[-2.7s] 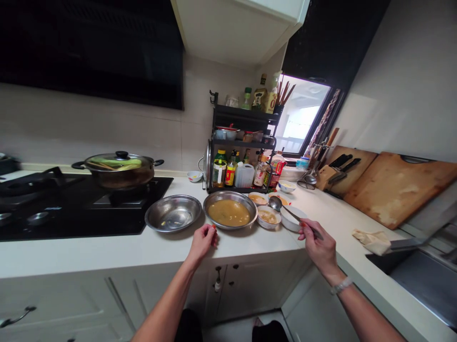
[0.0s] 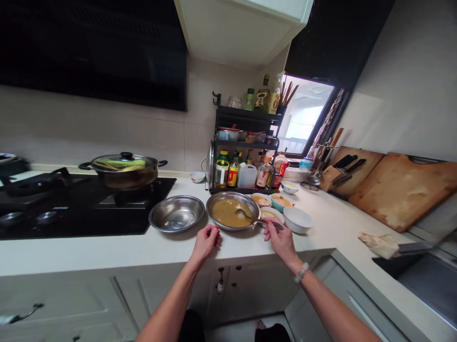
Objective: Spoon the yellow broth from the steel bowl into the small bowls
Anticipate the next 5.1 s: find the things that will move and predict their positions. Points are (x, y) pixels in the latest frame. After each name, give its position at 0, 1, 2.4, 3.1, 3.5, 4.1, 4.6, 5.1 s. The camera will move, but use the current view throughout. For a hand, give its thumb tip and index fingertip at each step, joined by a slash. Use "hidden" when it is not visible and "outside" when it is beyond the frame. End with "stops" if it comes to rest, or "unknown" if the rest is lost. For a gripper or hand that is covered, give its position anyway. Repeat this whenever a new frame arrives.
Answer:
long-handled steel ladle: (257, 220) (284, 216) (260, 220) (290, 215) (326, 219) (315, 217) (258, 220) (263, 221)
right hand: (268, 222)/(265, 220) (303, 213)/(304, 214) (274, 214)/(274, 217) (308, 212)/(309, 213) (342, 216)/(344, 218) (325, 229)/(321, 224) (268, 221)/(265, 220) (280, 216)/(281, 218)

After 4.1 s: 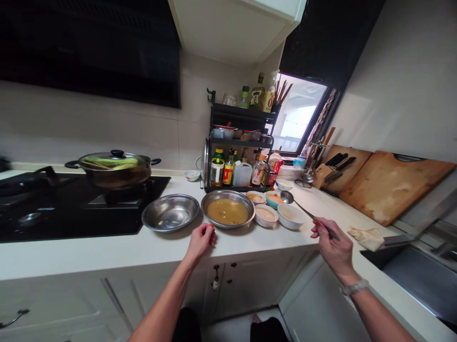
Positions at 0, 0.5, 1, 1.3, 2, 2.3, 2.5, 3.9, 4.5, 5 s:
long-handled steel ladle: (307, 213) (253, 217) (257, 217) (264, 215) (305, 211) (322, 218) (319, 218) (259, 216) (280, 212) (320, 215)
right hand: (317, 224)/(313, 219) (262, 218)/(260, 217) (274, 212)/(275, 215) (280, 211)/(282, 212) (322, 209)/(324, 211) (336, 214)/(337, 217) (331, 219)/(329, 219) (274, 211)/(275, 213) (298, 209)/(298, 211) (336, 211)/(337, 214)

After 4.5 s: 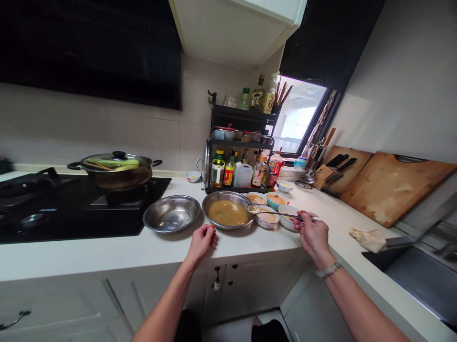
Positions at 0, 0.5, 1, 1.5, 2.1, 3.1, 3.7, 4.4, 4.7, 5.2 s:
long-handled steel ladle: (281, 214) (321, 217) (310, 212) (254, 218) (261, 216) (304, 212) (311, 217) (254, 219) (257, 218) (266, 216)
right hand: (299, 211)/(299, 212) (338, 213)/(339, 215) (320, 224)/(316, 219) (264, 221)/(260, 219) (274, 212)/(275, 214) (321, 211)/(323, 212) (317, 228)/(314, 223) (263, 216)/(262, 217) (271, 212)/(272, 215) (281, 212)/(283, 213)

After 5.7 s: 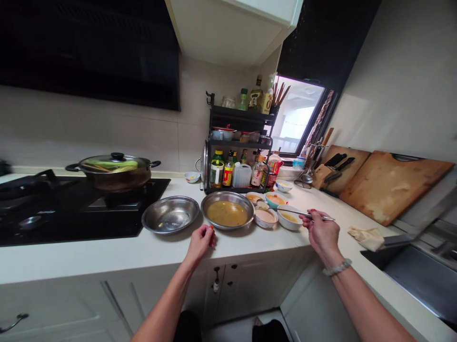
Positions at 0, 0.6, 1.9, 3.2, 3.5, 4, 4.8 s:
long-handled steel ladle: (292, 211) (318, 216) (259, 217) (321, 219) (309, 215) (255, 217) (260, 218)
right hand: (308, 209)/(310, 210) (328, 220)/(326, 217) (273, 213)/(275, 214) (334, 217)/(333, 218) (317, 224)/(314, 220) (265, 217)/(262, 217) (273, 213)/(275, 215)

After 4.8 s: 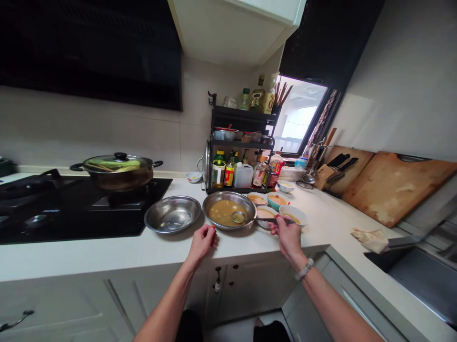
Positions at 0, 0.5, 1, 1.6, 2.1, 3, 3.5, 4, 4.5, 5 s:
long-handled steel ladle: (261, 219) (257, 219) (253, 219) (262, 214) (262, 216) (268, 214) (268, 215) (294, 210) (324, 219) (291, 214)
right hand: (275, 213)/(277, 216) (268, 213)/(268, 215) (267, 212)/(269, 215) (276, 209)/(278, 212) (276, 211)/(277, 213) (282, 210)/(284, 212) (283, 211)/(286, 212) (311, 209)/(314, 209) (337, 216)/(338, 217) (307, 219)/(305, 216)

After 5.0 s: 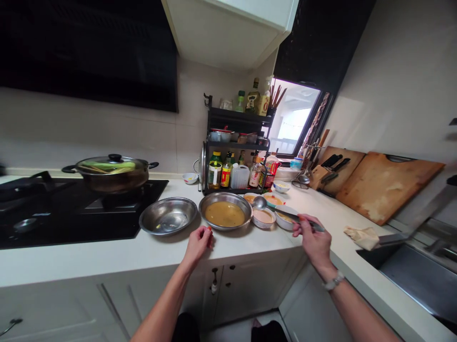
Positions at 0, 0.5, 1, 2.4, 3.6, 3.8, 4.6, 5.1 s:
long-handled steel ladle: (286, 214) (249, 220) (259, 217) (313, 216) (255, 217) (261, 216) (318, 220) (283, 215)
right hand: (301, 217)/(299, 215) (258, 215)/(258, 216) (273, 212)/(274, 213) (322, 222)/(318, 219) (269, 211)/(270, 214) (277, 210)/(278, 213) (330, 216)/(331, 219) (298, 220)/(294, 218)

